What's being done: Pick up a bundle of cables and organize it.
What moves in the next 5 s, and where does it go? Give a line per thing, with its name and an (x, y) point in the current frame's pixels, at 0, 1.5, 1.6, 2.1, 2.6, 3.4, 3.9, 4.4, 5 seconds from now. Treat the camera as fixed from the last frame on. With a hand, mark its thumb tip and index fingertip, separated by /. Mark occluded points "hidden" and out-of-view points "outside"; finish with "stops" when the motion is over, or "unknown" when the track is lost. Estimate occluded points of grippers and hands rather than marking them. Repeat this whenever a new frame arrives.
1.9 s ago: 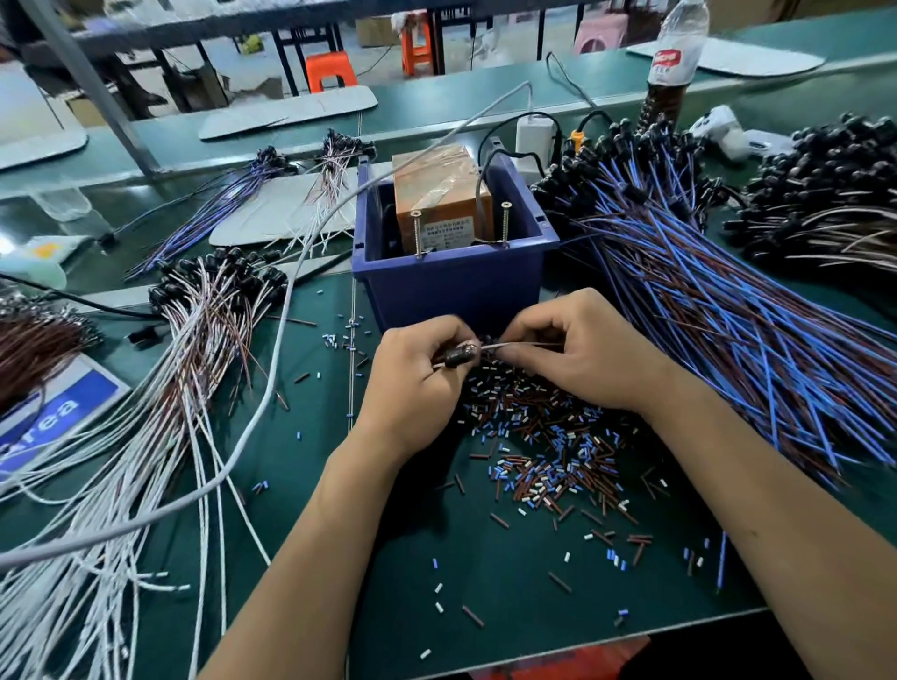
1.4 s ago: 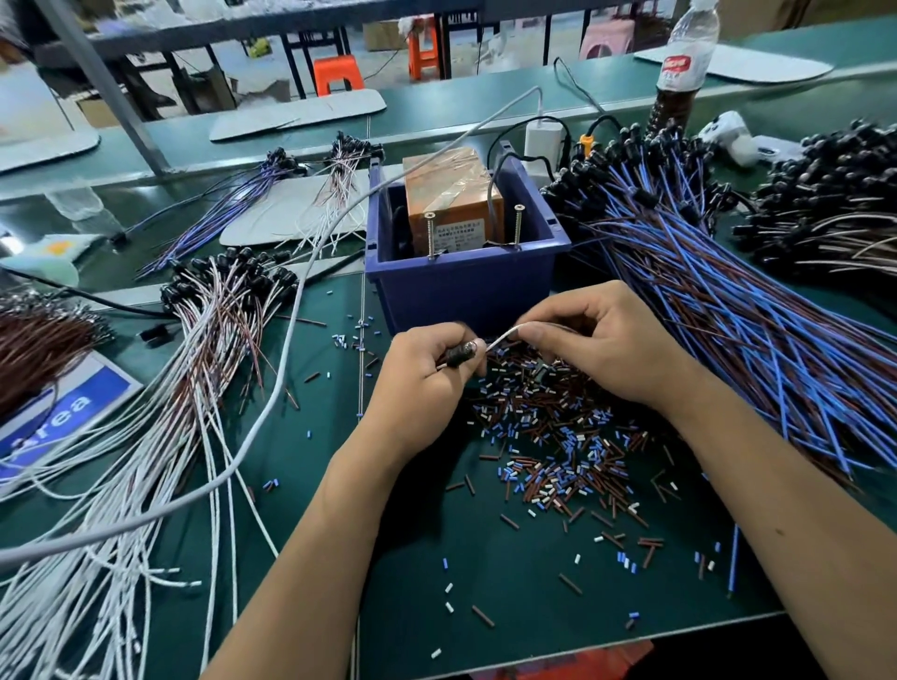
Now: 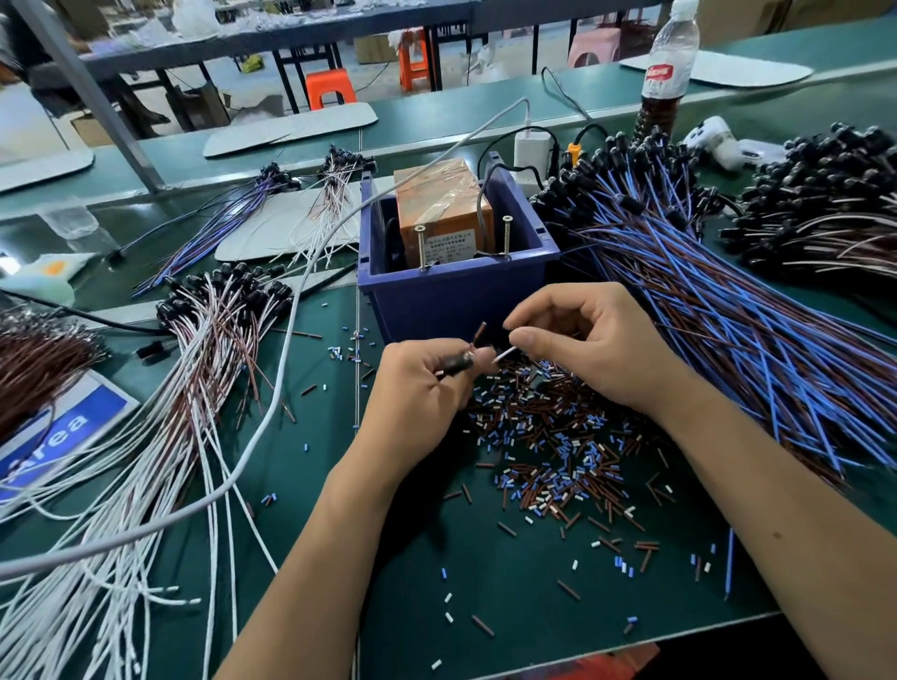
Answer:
white and brown cable with black bulb socket: (505, 353) (510, 306) (525, 303) (511, 359) (507, 430) (487, 436) (494, 390) (480, 448) (475, 470)
left hand: (484, 348)/(490, 376) (440, 320)/(441, 345) (453, 327)/(451, 349) (442, 305)/(446, 326) (482, 321)/(501, 331) (440, 296)/(445, 323) (408, 283)/(437, 351) (445, 338)/(414, 358) (404, 295)/(431, 289)
right hand: (512, 341)/(510, 335) (588, 313)/(571, 302) (626, 270)/(576, 291) (569, 297)/(589, 367) (512, 400)/(576, 439) (509, 383)/(556, 439) (519, 305)/(553, 365) (499, 313)/(540, 371) (493, 320)/(540, 377)

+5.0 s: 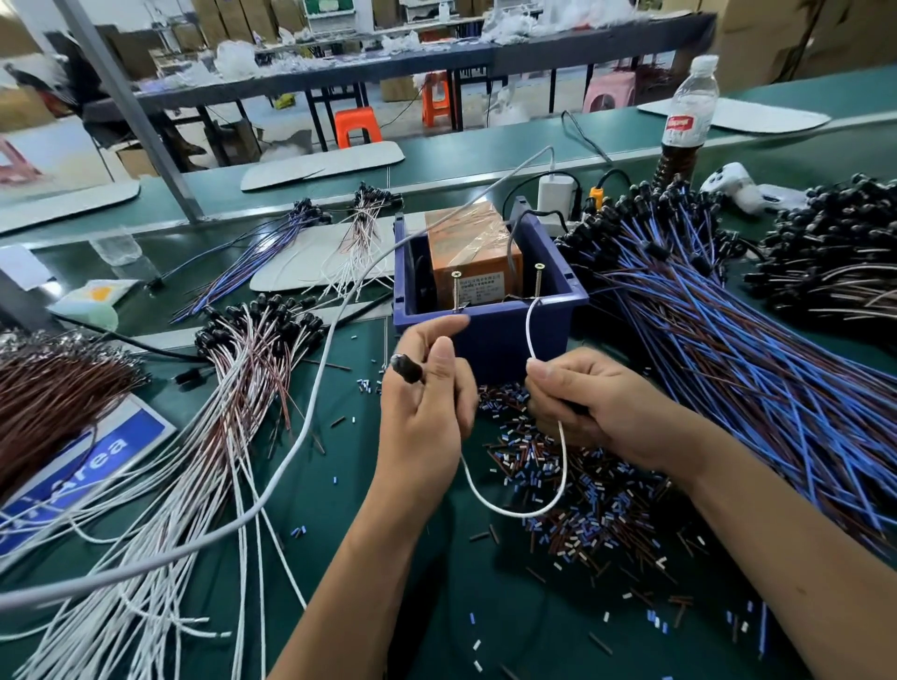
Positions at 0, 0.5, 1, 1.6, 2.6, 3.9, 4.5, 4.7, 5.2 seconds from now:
white and brown cable with black bulb socket: (505, 512) (485, 495) (512, 497) (524, 508) (508, 465) (525, 470) (683, 432) outside outside
left hand: (440, 336)/(465, 330) (382, 369)/(396, 392) (422, 317)/(440, 351) (445, 306)/(467, 345) (428, 298)/(440, 337) (442, 315)/(458, 333) (648, 242)/(654, 264) (841, 229)/(823, 242) outside
right hand: (525, 363)/(569, 419) (536, 350)/(574, 410) (551, 349)/(580, 412) (546, 356)/(575, 419) (617, 298)/(592, 388) (542, 335)/(545, 378) (755, 279)/(718, 321) outside outside

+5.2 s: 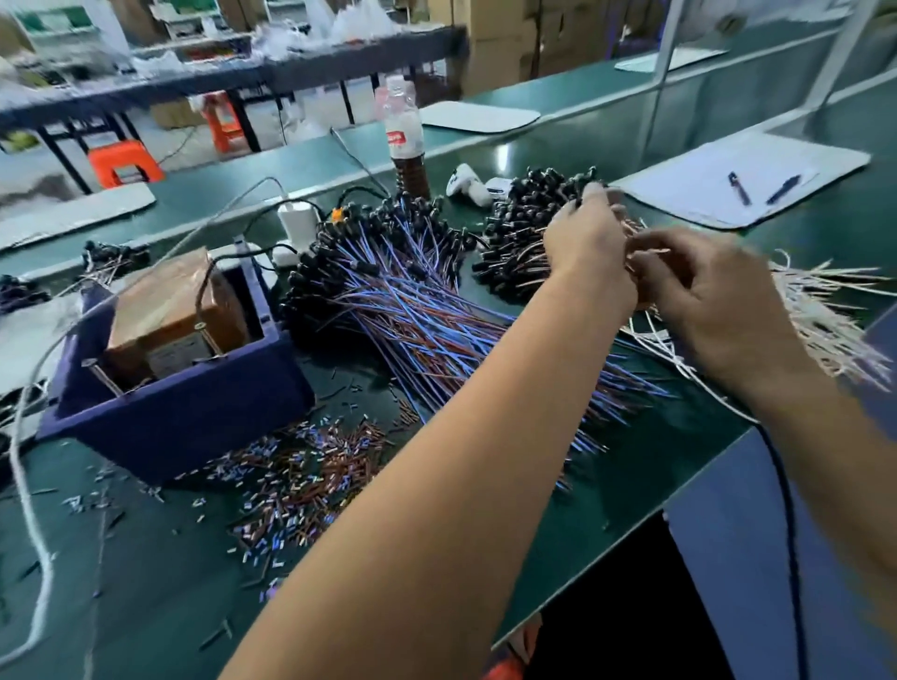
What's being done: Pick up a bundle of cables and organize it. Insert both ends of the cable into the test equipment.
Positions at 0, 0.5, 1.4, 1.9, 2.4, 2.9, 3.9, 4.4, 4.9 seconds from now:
white and brown cable with black bulb socket: (659, 334) (652, 204) hidden hidden hidden hidden hidden hidden hidden
white and brown cable with black bulb socket: hidden hidden hidden hidden hidden outside (179, 449) (226, 461) (281, 427)
left hand: (590, 203)/(617, 209) (583, 187)/(589, 198) (333, 460)/(352, 499) outside outside outside (144, 478)/(152, 457) (125, 473)/(110, 522) (237, 456)/(225, 453)
right hand: (632, 254)/(620, 247) (708, 193)/(710, 201) (336, 373)/(362, 381) outside outside/(6, 541) (11, 535)/(22, 550) (197, 429)/(206, 433) (268, 422)/(279, 423) (272, 414)/(263, 414)

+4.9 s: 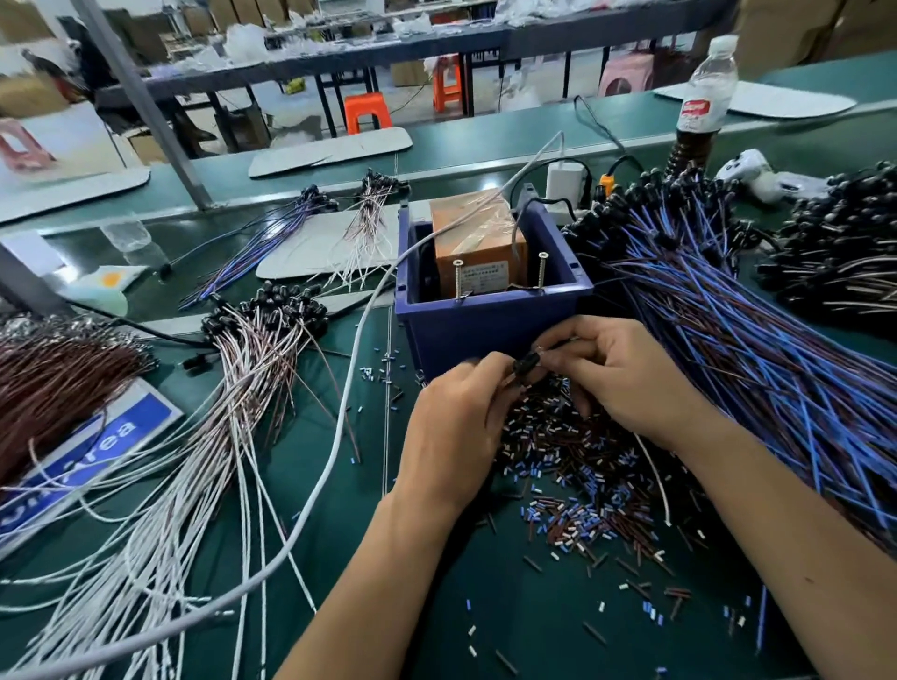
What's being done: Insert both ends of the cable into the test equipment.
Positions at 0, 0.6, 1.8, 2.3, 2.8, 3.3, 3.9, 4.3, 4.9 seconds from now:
white and brown cable with black bulb socket: (558, 370) (558, 388) (558, 350) (515, 431) (509, 436) (525, 446) (508, 432) (516, 415) (506, 432)
left hand: (518, 382)/(506, 375) (511, 379)/(491, 400) (486, 374)/(485, 404) (499, 364)/(494, 393) (520, 368)/(526, 381) (527, 377)/(523, 393) (460, 339)/(460, 356) (436, 335)/(453, 331) (445, 326)/(467, 336)
right hand: (546, 355)/(540, 352) (537, 362)/(542, 380) (678, 275)/(620, 298) (562, 389)/(545, 448) (535, 425)/(584, 471) (551, 409)/(596, 455) (588, 345)/(612, 407) (593, 298)/(582, 336) (548, 312)/(523, 351)

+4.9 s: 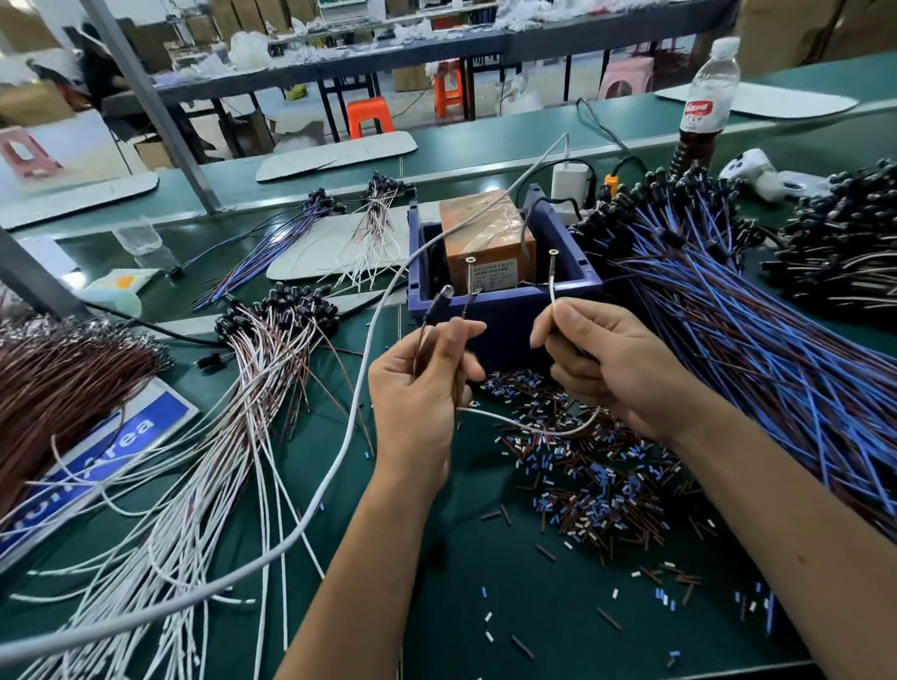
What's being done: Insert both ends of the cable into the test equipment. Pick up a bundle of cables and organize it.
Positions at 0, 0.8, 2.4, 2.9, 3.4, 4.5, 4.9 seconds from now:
white and brown cable with black bulb socket: (519, 425) (522, 427) outside hidden hidden hidden hidden
white and brown cable with black bulb socket: hidden hidden hidden hidden hidden (326, 325) (416, 229)
right hand: (557, 307)/(534, 346) (554, 313)/(531, 349) outside (882, 250)/(872, 256) (360, 410)/(371, 421) (314, 301)/(328, 340) (413, 111)/(407, 165)

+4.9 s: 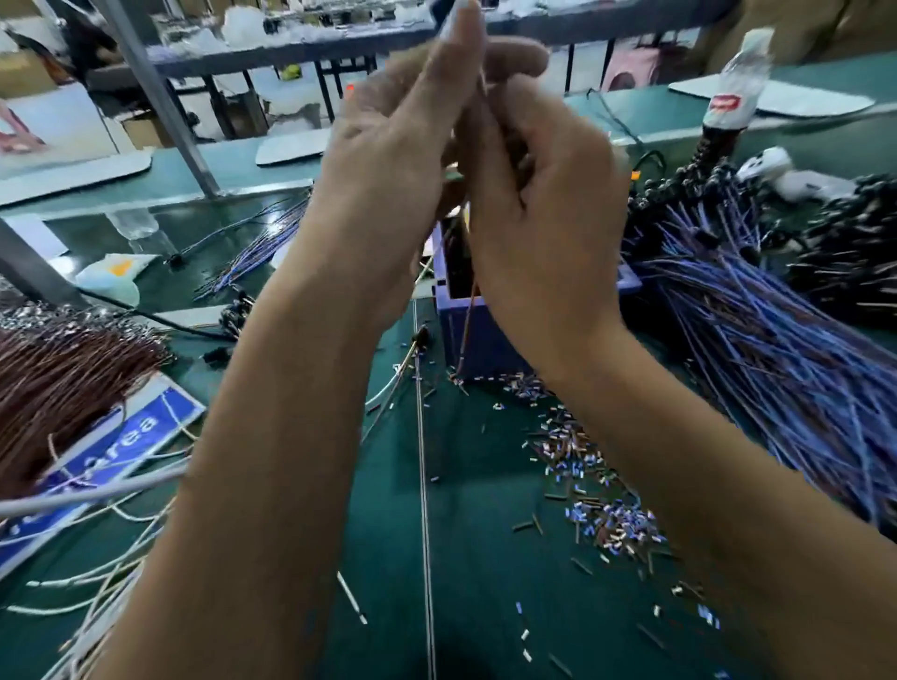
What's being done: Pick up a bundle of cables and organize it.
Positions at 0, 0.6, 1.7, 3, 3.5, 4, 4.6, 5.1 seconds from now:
white and brown cable with black bulb socket: (467, 224) (562, 321) (577, 373) (594, 548) (601, 552) (578, 498) (553, 500) (551, 498)
white and brown cable with black bulb socket: (399, 376) hidden (426, 402) stops
right hand: (473, 91)/(462, 153) (595, 330)/(590, 332) (590, 363)/(597, 375) (650, 425)/(689, 478) (639, 445)/(688, 493) (612, 341)/(636, 396) (598, 356)/(621, 411) (600, 355)/(622, 411)

